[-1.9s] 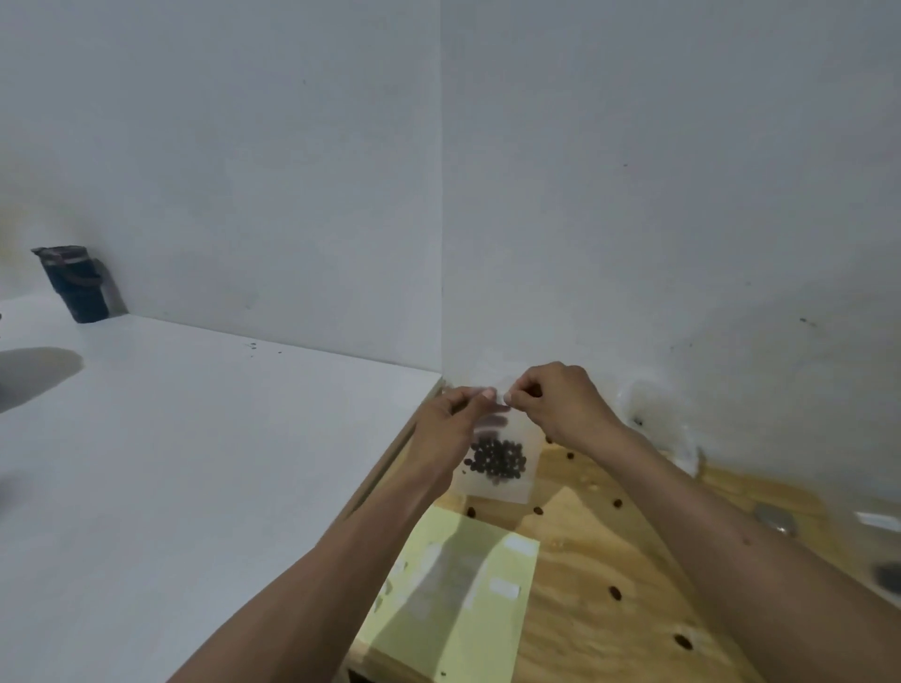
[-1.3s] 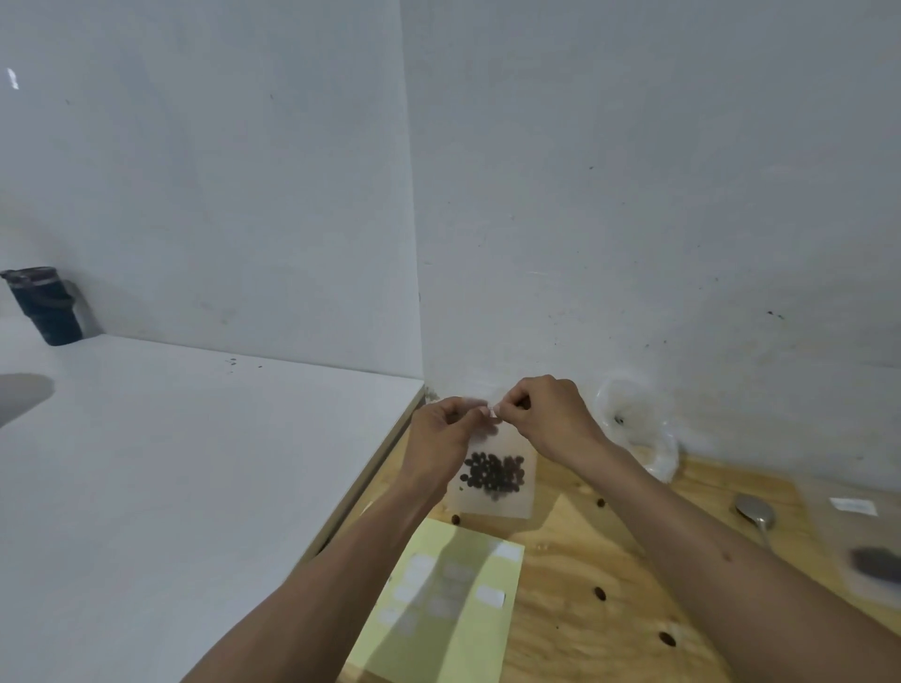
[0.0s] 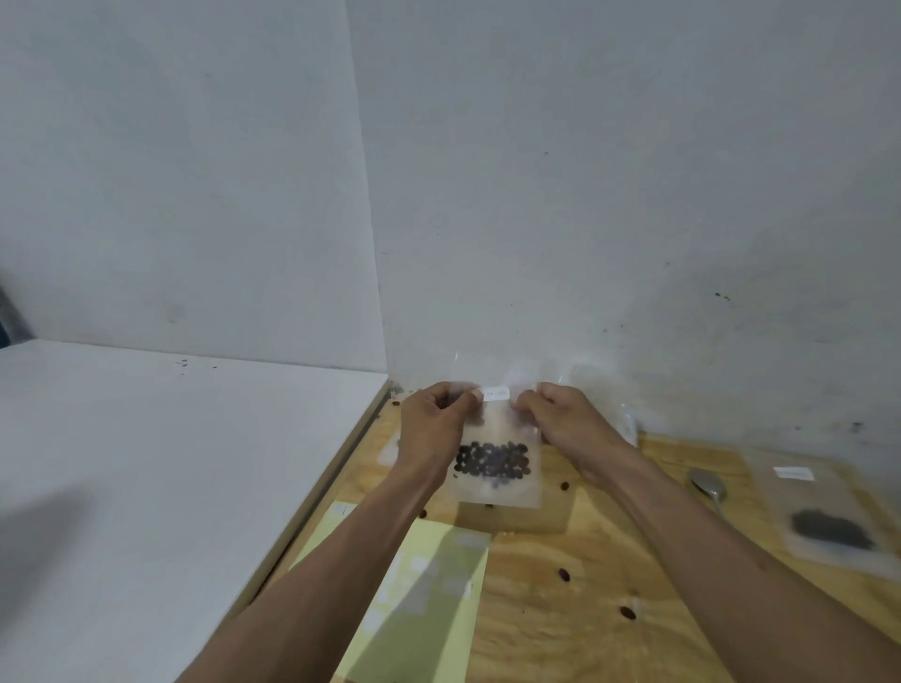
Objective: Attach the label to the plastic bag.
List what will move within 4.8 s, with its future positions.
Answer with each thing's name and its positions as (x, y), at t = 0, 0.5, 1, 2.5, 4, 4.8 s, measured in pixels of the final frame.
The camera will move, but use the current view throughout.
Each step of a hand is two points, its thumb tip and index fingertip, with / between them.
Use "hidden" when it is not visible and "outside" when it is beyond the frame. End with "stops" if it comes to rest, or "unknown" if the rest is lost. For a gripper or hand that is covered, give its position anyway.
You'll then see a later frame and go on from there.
clear pouch of black granules: (496, 444) (743, 445) (833, 507) (822, 515) stops
clear pouch of black granules: (391, 448) (391, 448) (391, 448) (457, 430) (342, 432) (425, 445)
small white label: (496, 394) (737, 395) (824, 472) (809, 479) stops
left hand: (476, 395)/(480, 398) (708, 447)/(672, 401) (818, 519)/(775, 504) (461, 425)/(438, 429) (301, 437)/(305, 420) (388, 407)/(399, 407)
right hand: (515, 399)/(514, 417) (754, 433)/(772, 409) (847, 521)/(862, 525) (511, 431)/(515, 445) (353, 584)/(374, 574) (419, 400)/(420, 407)

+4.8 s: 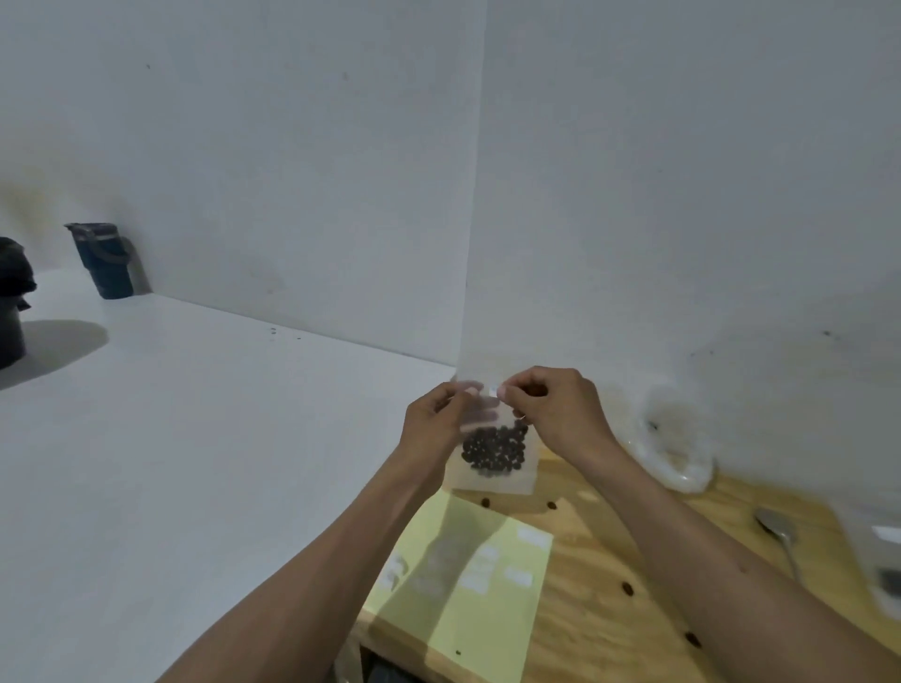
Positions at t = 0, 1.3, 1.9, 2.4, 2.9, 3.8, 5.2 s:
clear pouch of black granules: (497, 434) (544, 437) (586, 449) (825, 474) outside stops
clear pouch of black granules: (497, 431) (497, 431) (497, 431) (497, 431) (497, 431) (497, 431) (426, 395)
small white label: (491, 393) (536, 395) (586, 402) (802, 432) (899, 543) outside outside
left hand: (472, 390)/(481, 392) (534, 388)/(543, 401) (575, 395)/(584, 405) (798, 494)/(753, 432) outside/(876, 562) (729, 429)/(713, 424) (393, 386)/(396, 380)
right hand: (504, 387)/(503, 395) (546, 383)/(548, 401) (615, 403)/(603, 424) (890, 484)/(891, 461) outside (784, 452)/(785, 446) (454, 465)/(462, 473)

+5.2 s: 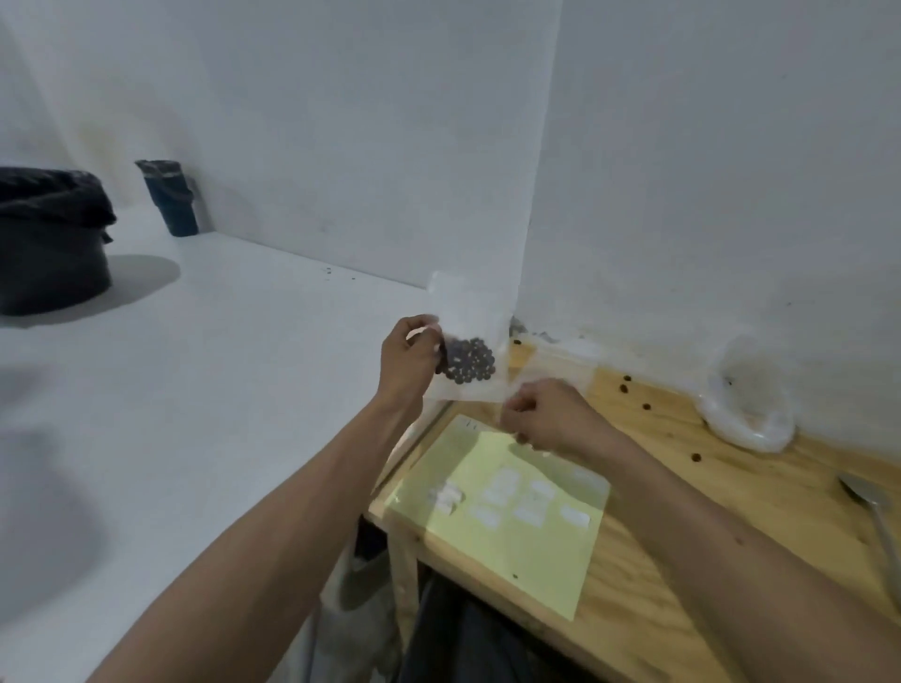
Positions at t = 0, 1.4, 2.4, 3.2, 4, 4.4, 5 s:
clear pouch of black granules: (469, 342) (541, 383) (556, 385) (619, 383) outside outside outside
small white label: hidden (553, 336) (577, 338) (654, 329) outside outside hidden
left hand: (436, 332)/(439, 326) (536, 340)/(543, 351) (555, 345)/(554, 362) (612, 334)/(614, 346) outside outside outside/(860, 389)
right hand: (497, 413)/(505, 422) (549, 336)/(549, 343) (568, 341)/(567, 349) (645, 363)/(639, 357) outside outside outside

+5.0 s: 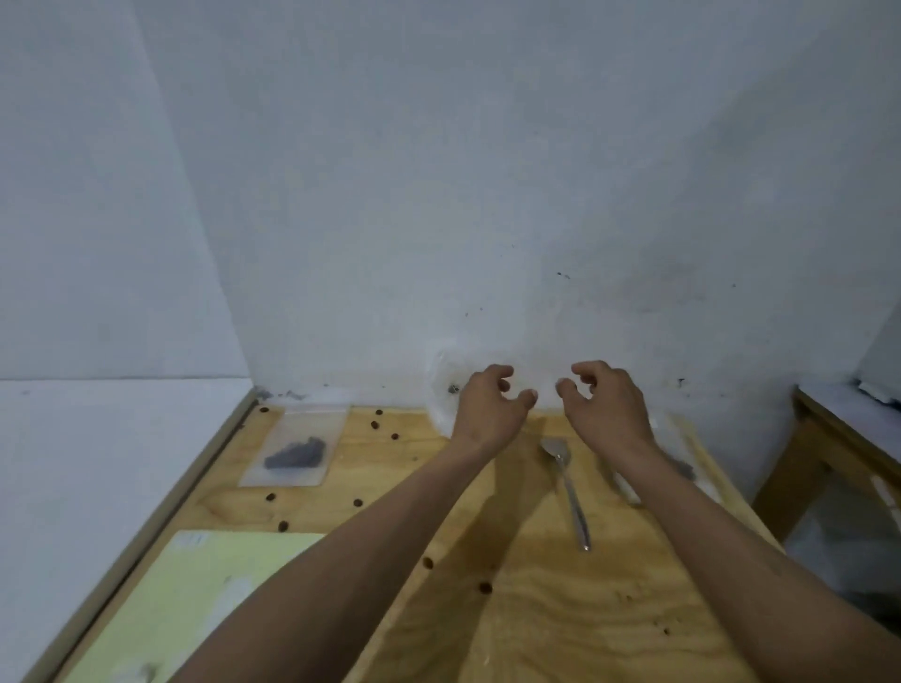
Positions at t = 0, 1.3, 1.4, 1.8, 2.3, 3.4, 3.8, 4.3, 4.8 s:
clear pouch of black granules: (297, 446) (148, 426) (103, 435) (25, 505) (32, 531) (305, 441) (330, 440) (363, 446) (535, 402)
small white label: hidden (107, 681) (107, 681) outside (164, 478) (337, 386) (361, 386) (393, 392) (537, 365)
left hand: (534, 387)/(509, 366) (166, 387)/(175, 392) (127, 393)/(133, 392) (46, 450)/(52, 436) (89, 446)/(96, 450) (328, 392)/(324, 381) (351, 390)/(349, 376) (374, 396)/(372, 381) (531, 417)/(500, 370)
right hand: (560, 380)/(571, 367) (255, 429)/(272, 406) (222, 448)/(244, 428) outside/(141, 667) (159, 491)/(165, 484) (337, 379)/(400, 345) (358, 380)/(373, 387) (414, 389)/(403, 408) (559, 400)/(572, 371)

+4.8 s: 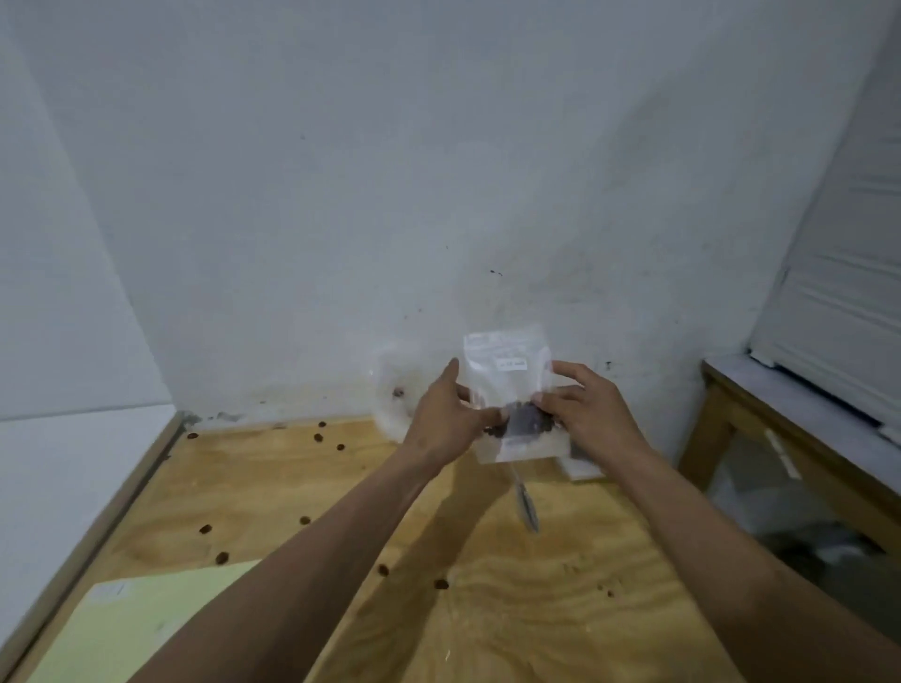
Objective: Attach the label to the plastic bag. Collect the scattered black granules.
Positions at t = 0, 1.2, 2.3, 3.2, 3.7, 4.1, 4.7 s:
clear pouch of black granules: (514, 397) (611, 444) hidden hidden hidden hidden (559, 438)
small white label: (511, 363) (604, 416) hidden hidden hidden hidden (571, 418)
left hand: (509, 413)/(476, 370) (613, 455)/(572, 427) (195, 495)/(191, 473) (191, 501)/(187, 474) (190, 508)/(195, 494) (184, 517)/(188, 503) (244, 477)/(236, 461)
right hand: (534, 396)/(544, 367) (633, 430)/(650, 418) (250, 447)/(253, 431) (219, 421)/(214, 430) (227, 473)/(236, 489) (205, 523)/(214, 531) (319, 425)/(333, 429)

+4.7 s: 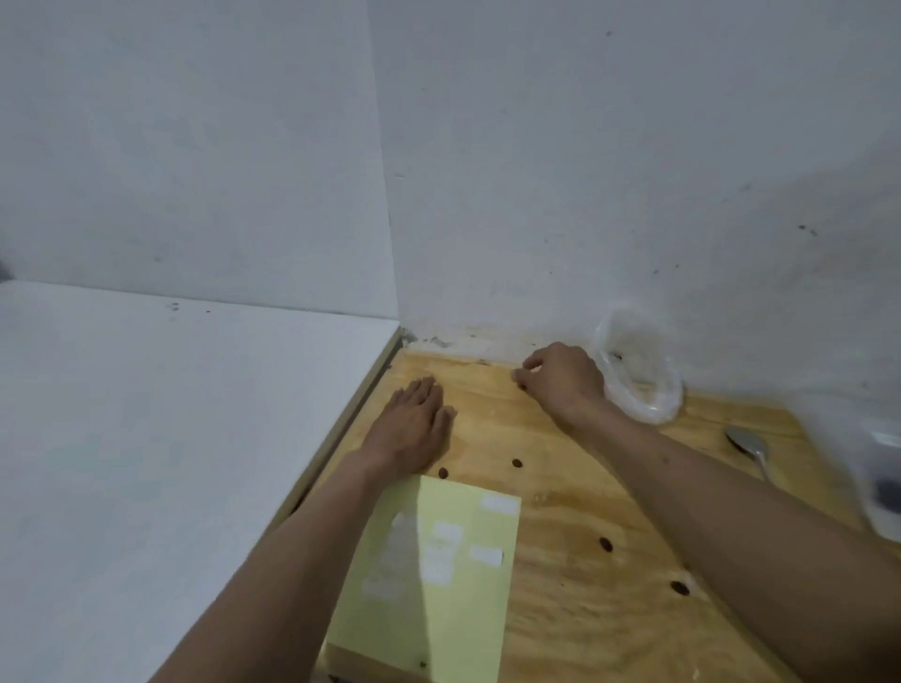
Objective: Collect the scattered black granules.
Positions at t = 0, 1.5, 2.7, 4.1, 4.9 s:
left hand: (447, 406)/(435, 388) (455, 414)/(447, 400) (505, 414)/(479, 377) (507, 416)/(482, 379) (537, 422)/(512, 409)
right hand: (519, 372)/(530, 379) (502, 453)/(514, 453) (535, 367)/(537, 385) (542, 393)/(547, 401) (598, 442)/(612, 463)

